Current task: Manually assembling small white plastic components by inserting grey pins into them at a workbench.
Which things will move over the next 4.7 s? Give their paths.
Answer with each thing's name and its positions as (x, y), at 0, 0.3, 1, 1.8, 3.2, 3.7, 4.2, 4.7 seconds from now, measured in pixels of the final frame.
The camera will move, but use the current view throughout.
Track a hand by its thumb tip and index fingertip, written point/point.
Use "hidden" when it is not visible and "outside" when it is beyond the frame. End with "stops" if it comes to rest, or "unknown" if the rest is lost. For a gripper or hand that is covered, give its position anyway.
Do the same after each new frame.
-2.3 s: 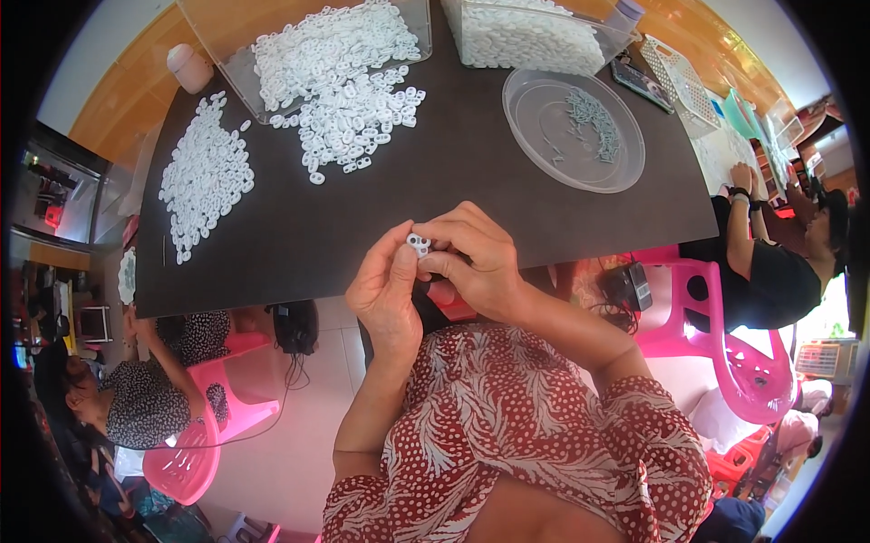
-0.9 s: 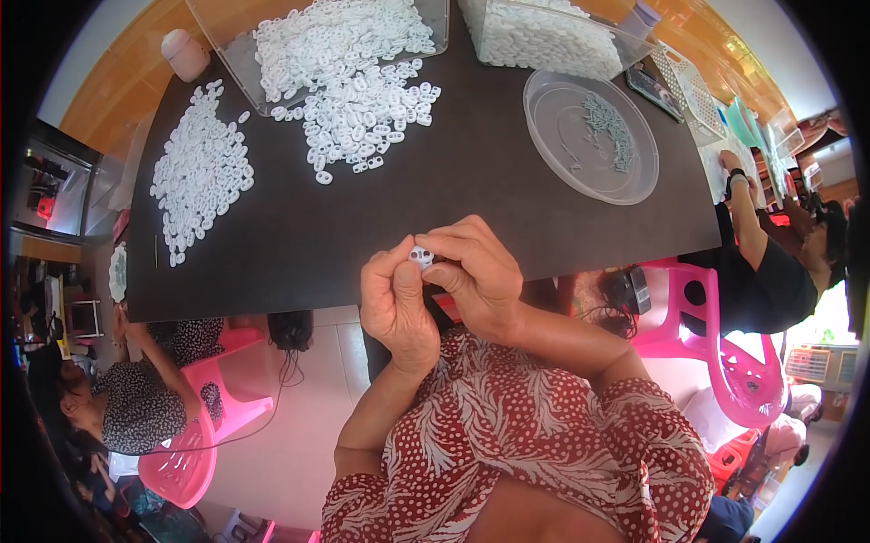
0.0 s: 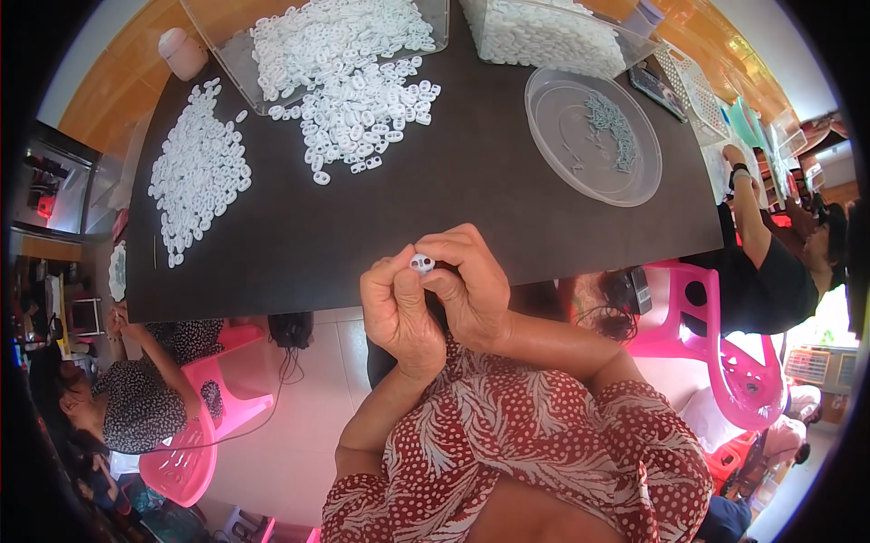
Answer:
white plastic cord lock: (423, 262) (421, 266) (481, 149) hidden hidden hidden hidden hidden
white plastic insert piece: hidden hidden hidden hidden (414, 229) (417, 233) (408, 240) (410, 247)
left hand: (404, 275)/(409, 257) (407, 277)/(412, 258) (360, 184)/(362, 168) (359, 177)/(353, 176) (410, 224)/(412, 215) (407, 229)/(410, 226) (404, 239)/(409, 231) (404, 246)/(410, 242)
right hand: (419, 273)/(426, 245) (415, 274)/(428, 252) (491, 152)/(488, 139) (535, 21)/(538, 12) (568, 140)/(571, 138) (437, 235)/(434, 231) (435, 237)/(432, 232) (430, 244)/(426, 232)

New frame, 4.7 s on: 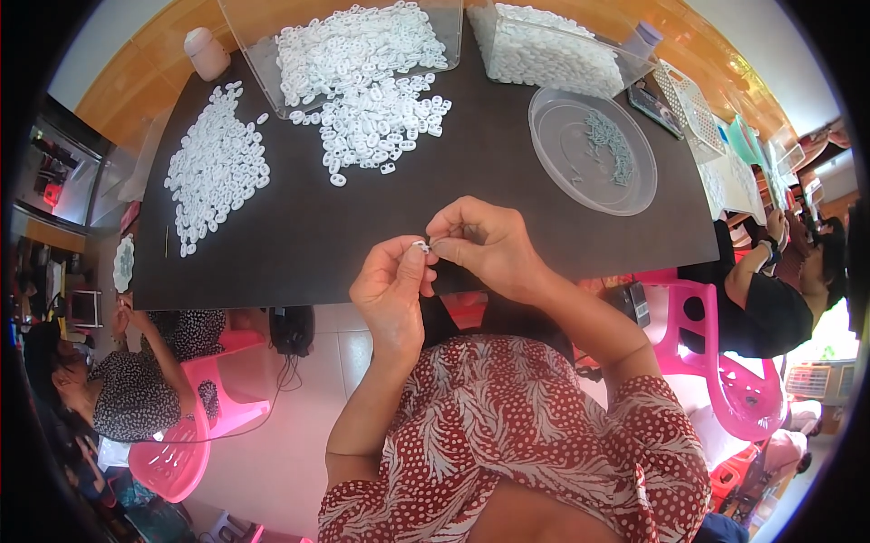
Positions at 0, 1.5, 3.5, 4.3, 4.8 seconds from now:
white plastic insert piece: (420, 246) (407, 244) hidden (392, 237) (395, 238)
small grey pin: (430, 248) hidden hidden (403, 237) (406, 236)
white plastic oval housing: hidden hidden (428, 188) (418, 234) (421, 239)
right hand: (439, 244)/(436, 233) (420, 245)/(421, 235) (434, 189)/(439, 181) (428, 228)/(423, 223) (428, 233)/(424, 230)

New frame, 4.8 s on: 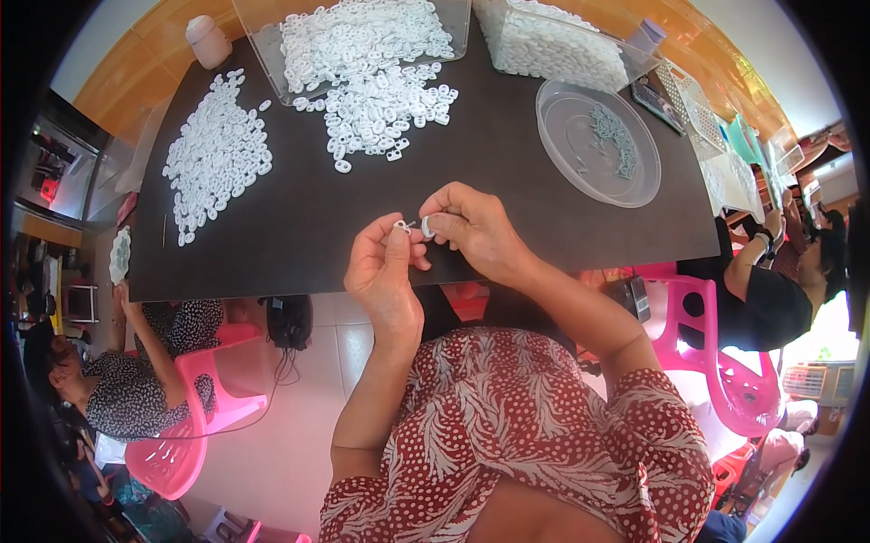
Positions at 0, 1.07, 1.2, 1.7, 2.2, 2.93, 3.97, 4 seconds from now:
white plastic insert piece: (401, 225) (407, 235) (409, 234) (417, 236) (418, 237) (420, 241) (417, 247) (417, 248)
left hand: (396, 226)/(400, 220) (406, 237)/(404, 225) (408, 237)/(406, 224) (416, 236)/(410, 220) (410, 228)/(411, 217) (410, 236)/(408, 219) (403, 243)/(403, 226) (402, 244)/(403, 227)
right hand: (434, 221)/(430, 218) (426, 223)/(419, 218) (425, 226)/(419, 221) (432, 228)/(424, 221) (430, 245)/(424, 223) (429, 247)/(422, 223) (424, 253)/(421, 226) (424, 253)/(421, 226)

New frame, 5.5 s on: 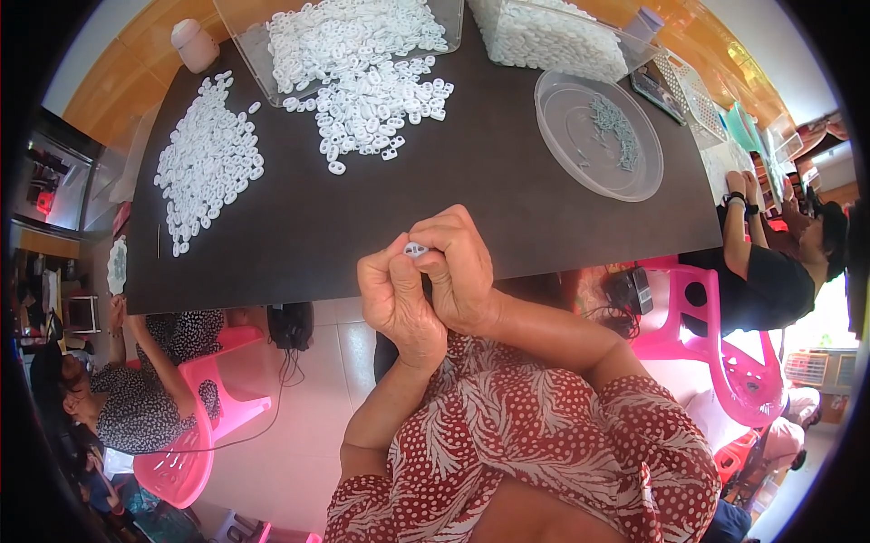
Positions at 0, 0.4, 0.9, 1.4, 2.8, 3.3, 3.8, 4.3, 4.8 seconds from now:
white plastic oval housing: (415, 250) (420, 228) hidden hidden hidden hidden hidden hidden hidden
white plastic insert piece: hidden hidden hidden hidden (420, 220) (433, 218) (439, 232) (438, 237) (430, 234)
left hand: (398, 264)/(406, 245) (400, 238)/(410, 228) (389, 169)/(386, 167) (368, 172)/(370, 170) (418, 220)/(419, 212) (430, 216)/(435, 211) (437, 230)/(440, 225) (437, 237)/(439, 231) (430, 236)/(430, 230)
right hand: (413, 258)/(421, 236) (425, 230)/(426, 221) (543, 43)/(541, 42) (569, 4)/(570, 2) (584, 149)/(587, 146) (502, 196)/(501, 186) (459, 229)/(461, 218) (458, 234)/(459, 224) (443, 233)/(444, 223)

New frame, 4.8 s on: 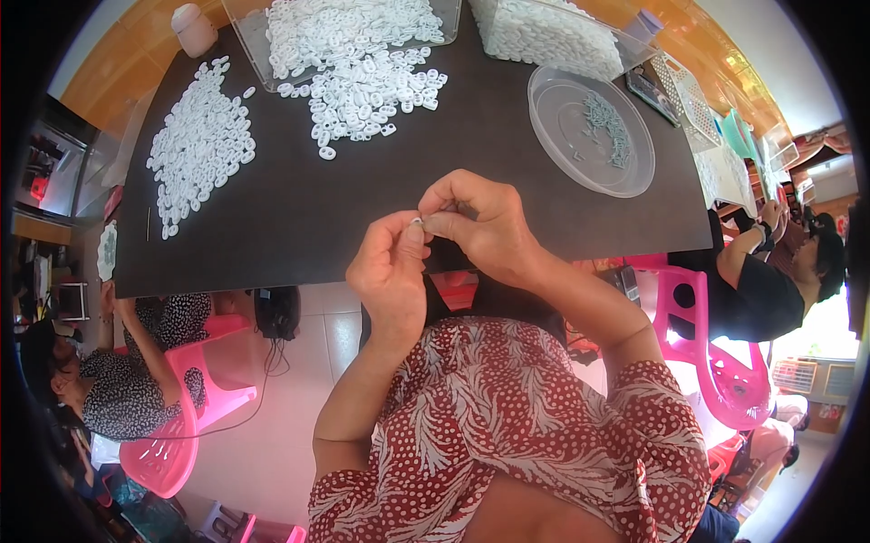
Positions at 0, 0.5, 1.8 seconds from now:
white plastic insert piece: (416, 221) (409, 224) (376, 207)
small grey pin: (421, 220) hidden (386, 204)
left hand: (416, 224)/(415, 217) (408, 225)/(411, 220) (373, 209)/(374, 201)
right hand: (429, 221)/(430, 212) (423, 219)/(428, 219) (385, 135)/(383, 134)

